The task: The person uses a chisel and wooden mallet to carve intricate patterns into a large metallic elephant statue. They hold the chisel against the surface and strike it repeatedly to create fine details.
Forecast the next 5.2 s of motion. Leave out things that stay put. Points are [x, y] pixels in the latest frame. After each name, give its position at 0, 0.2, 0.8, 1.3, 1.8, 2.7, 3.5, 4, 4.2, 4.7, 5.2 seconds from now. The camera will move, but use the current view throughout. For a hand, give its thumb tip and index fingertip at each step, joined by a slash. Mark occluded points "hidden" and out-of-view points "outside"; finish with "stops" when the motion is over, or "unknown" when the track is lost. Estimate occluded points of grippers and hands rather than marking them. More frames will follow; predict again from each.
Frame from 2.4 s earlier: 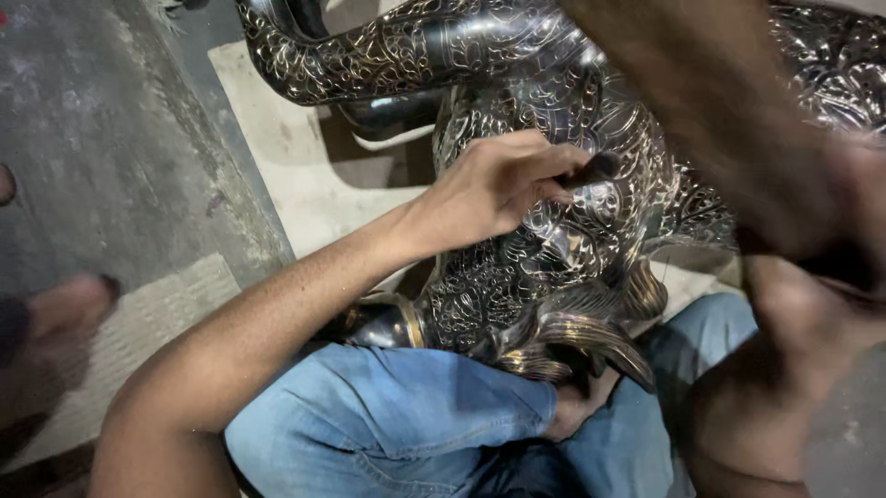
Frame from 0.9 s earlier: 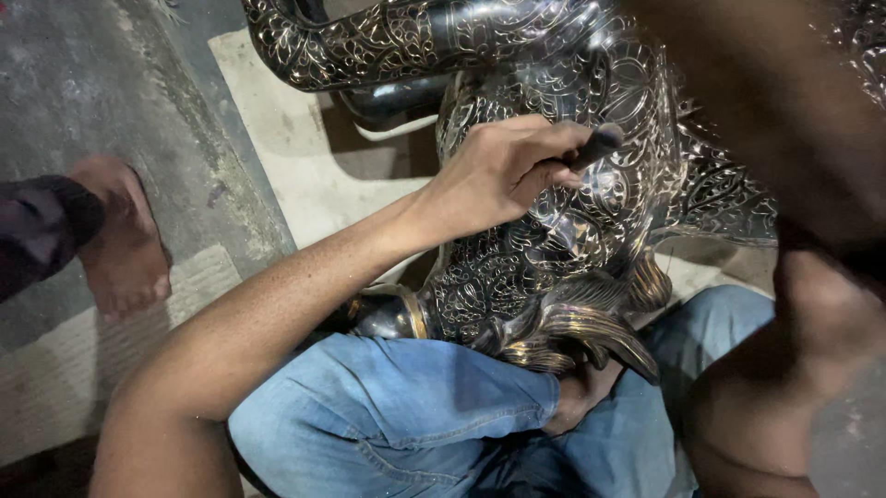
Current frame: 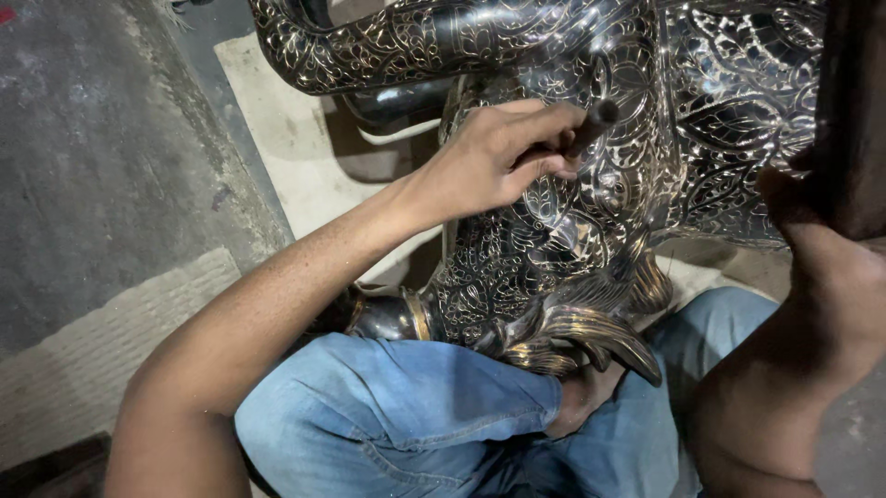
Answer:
dark metal chisel: [591, 127] [589, 134] [591, 135] [588, 143] [588, 152] [570, 164] [577, 126] [585, 136] [586, 139] [581, 148] [579, 158]
wooden stick mallet: [853, 118] [867, 143] [794, 103] [649, 112] [670, 112] [635, 155] [754, 89] [682, 58] [727, 74] [632, 112] [644, 131]
left hand: [566, 163]/[590, 116] [564, 159]/[592, 124] [564, 164]/[586, 139] [556, 163]/[574, 154] [551, 170]/[584, 144] [521, 178]/[571, 154] [560, 167]/[573, 137] [557, 168]/[569, 143] [557, 170]/[579, 142] [552, 164]/[579, 149] [561, 168]/[578, 148]
right hand: [793, 202]/[834, 131] [767, 171]/[833, 88] [756, 196]/[805, 81] [749, 242]/[737, 134] [744, 249]/[790, 147] [732, 245]/[745, 169] [734, 211]/[862, 126] [709, 205]/[757, 45] [745, 227]/[782, 112] [724, 231]/[701, 115] [751, 233]/[767, 115]

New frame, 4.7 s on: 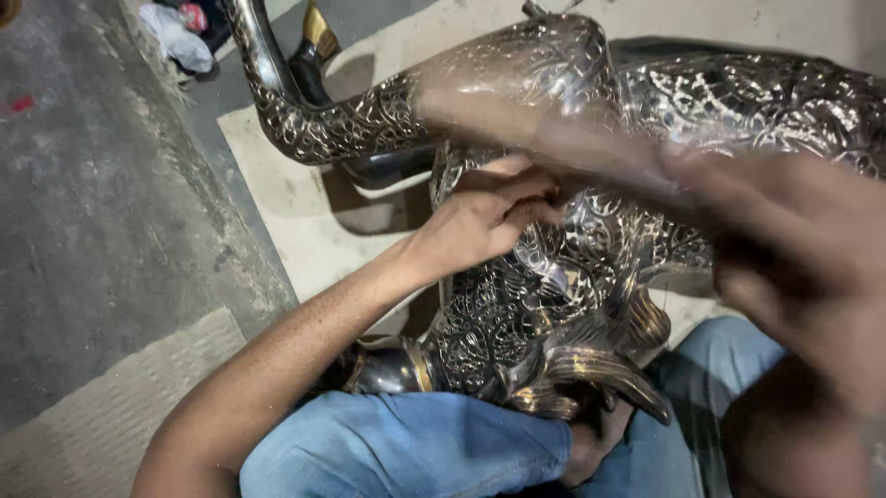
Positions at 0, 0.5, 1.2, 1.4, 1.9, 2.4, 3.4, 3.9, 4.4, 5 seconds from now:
dark metal chisel: [566, 191] [566, 199] [567, 197] [567, 198] [565, 199] [576, 197] [572, 193] [560, 205] [572, 198] [553, 203]
wooden stick mallet: [609, 159] [624, 174] [637, 179] [624, 186] [624, 179] [643, 156] [643, 174] [616, 189] [670, 160] [612, 189]
left hand: [540, 207]/[564, 192] [550, 209]/[564, 190] [546, 196]/[563, 190] [553, 205]/[569, 209] [535, 211]/[571, 188] [543, 216]/[578, 187] [528, 207]/[571, 189] [539, 212]/[567, 200] [529, 217]/[562, 192] [514, 213]/[559, 189]
right hand: [710, 265]/[673, 160] [738, 264]/[734, 156] [735, 283]/[744, 165] [747, 311]/[720, 179] [758, 303]/[729, 207] [747, 294]/[746, 192] [722, 288]/[724, 193] [714, 277]/[740, 196] [719, 308]/[709, 201] [733, 317]/[750, 227]

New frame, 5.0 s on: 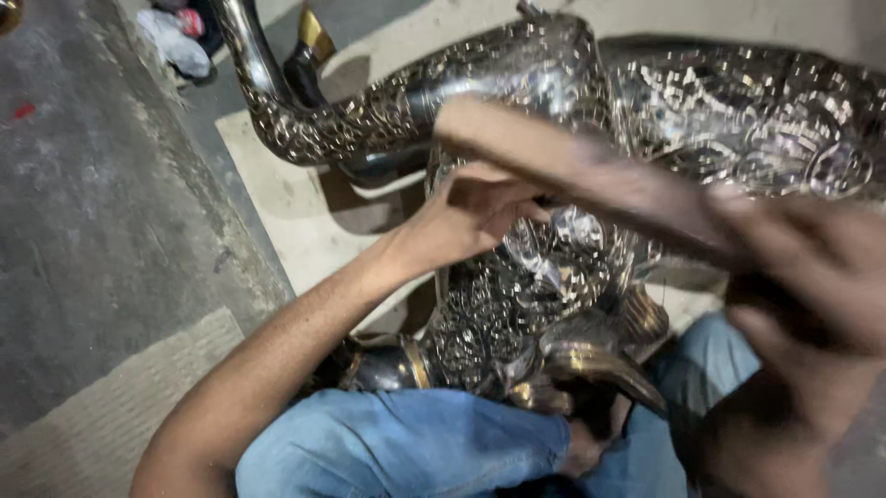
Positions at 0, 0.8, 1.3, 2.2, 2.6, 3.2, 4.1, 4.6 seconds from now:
dark metal chisel: [551, 202] [561, 198] [566, 195] [579, 198] [557, 183] [575, 176] [579, 179] [567, 186]
wooden stick mallet: [609, 187] [678, 144] [669, 148] [778, 152] [639, 177] [863, 274] [708, 156] [658, 181]
left hand: [512, 213]/[556, 188] [522, 216]/[553, 192] [515, 210]/[556, 186] [533, 210]/[575, 188] [530, 195]/[559, 181] [554, 210]/[573, 161] [552, 206]/[566, 176] [551, 210]/[566, 187]
right hand: [732, 314]/[747, 223] [726, 289]/[732, 201] [729, 269]/[764, 199] [746, 303]/[754, 209] [736, 264]/[749, 180] [871, 254]/[865, 259] [756, 264]/[777, 201] [741, 270]/[801, 213]

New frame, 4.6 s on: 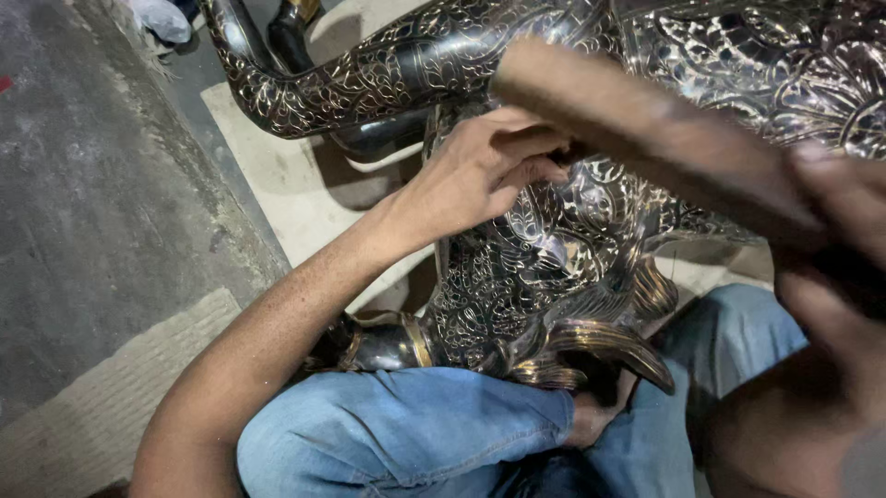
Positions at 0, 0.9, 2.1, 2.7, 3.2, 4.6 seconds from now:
dark metal chisel: [573, 152] [585, 173] [557, 186] [572, 171] [568, 176] [606, 169]
wooden stick mallet: [671, 145] [737, 166] [633, 176] [650, 151] [668, 156] [696, 132]
left hand: [556, 179]/[572, 154] [545, 193]/[577, 161] [504, 210]/[555, 188] [531, 186]/[581, 155] [513, 195]/[558, 167] [552, 182]/[600, 155]
right hand: [757, 239]/[827, 177] [749, 281]/[802, 183] [739, 281]/[815, 192] [772, 276]/[756, 202] [748, 260]/[776, 196] [779, 272]/[782, 189]

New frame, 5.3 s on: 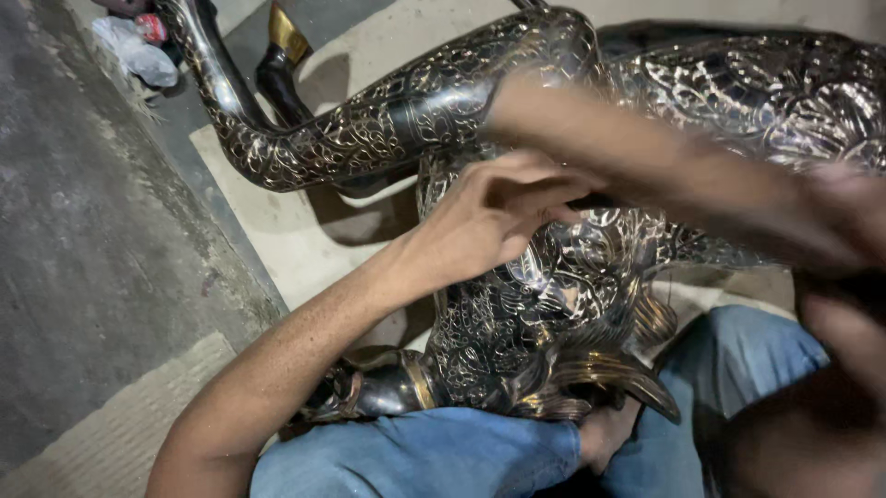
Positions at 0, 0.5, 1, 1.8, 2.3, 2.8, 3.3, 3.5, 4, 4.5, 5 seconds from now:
dark metal chisel: [592, 202] [605, 197] [600, 197] [589, 196] [573, 204] [596, 194] [594, 190] [587, 184] [590, 180] [606, 194] [592, 197]
wooden stick mallet: [685, 180] [863, 185] [826, 135] [774, 127] [657, 190] [795, 150] [825, 165] [673, 152] [747, 135] [852, 161] [669, 179]
left hand: [529, 210]/[595, 186] [556, 215]/[591, 187] [555, 214]/[591, 187] [535, 212]/[578, 185] [531, 213]/[582, 185] [548, 211]/[581, 186] [549, 210]/[583, 183] [559, 212]/[576, 181] [553, 204]/[581, 173] [565, 214]/[597, 189] [526, 203]/[594, 178]
right hand: [779, 306]/[776, 213] [783, 300]/[774, 208] [771, 309]/[788, 213] [750, 305]/[785, 207] [746, 310]/[783, 207] [745, 299]/[785, 193] [743, 303]/[790, 196] [746, 305]/[795, 195] [746, 315]/[791, 207] [759, 325]/[791, 217] [755, 331]/[784, 221]

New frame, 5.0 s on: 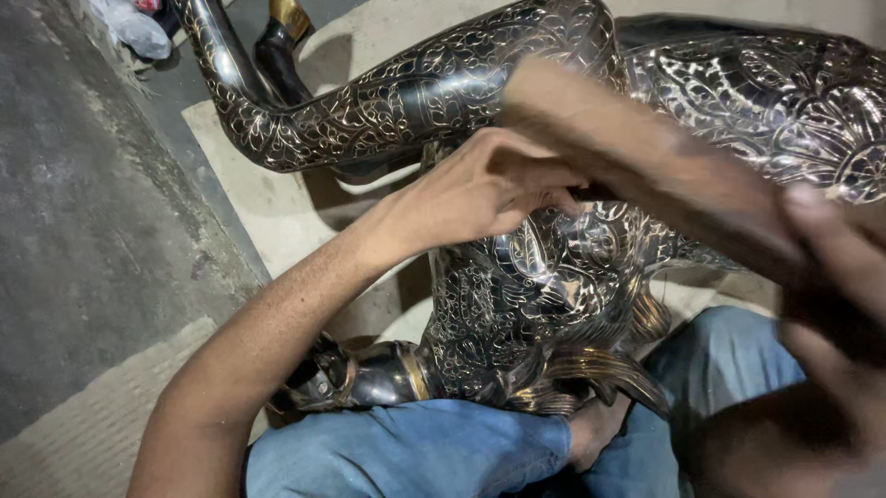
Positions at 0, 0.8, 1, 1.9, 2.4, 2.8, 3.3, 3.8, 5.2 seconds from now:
dark metal chisel: [592, 192] [597, 199] [593, 201] [593, 188] [587, 188] [596, 189] [590, 192] [570, 116] [567, 155]
wooden stick mallet: [671, 177] [698, 165] [684, 181] [668, 157] [659, 161] [677, 156] [654, 165] [831, 115] [624, 99]
left hand: [526, 196]/[597, 173] [522, 190]/[595, 180] [517, 197]/[593, 184] [534, 187]/[587, 172] [534, 186]/[596, 167] [538, 188]/[598, 174] [532, 189]/[591, 175] [555, 170]/[561, 140] [549, 177]/[568, 155]
right hand: [748, 330]/[784, 223] [738, 323]/[770, 211] [732, 325]/[782, 224] [730, 318]/[792, 221] [737, 304]/[800, 211] [738, 307]/[802, 217] [732, 303]/[791, 216] [746, 275]/[798, 240] [795, 177]/[734, 85]

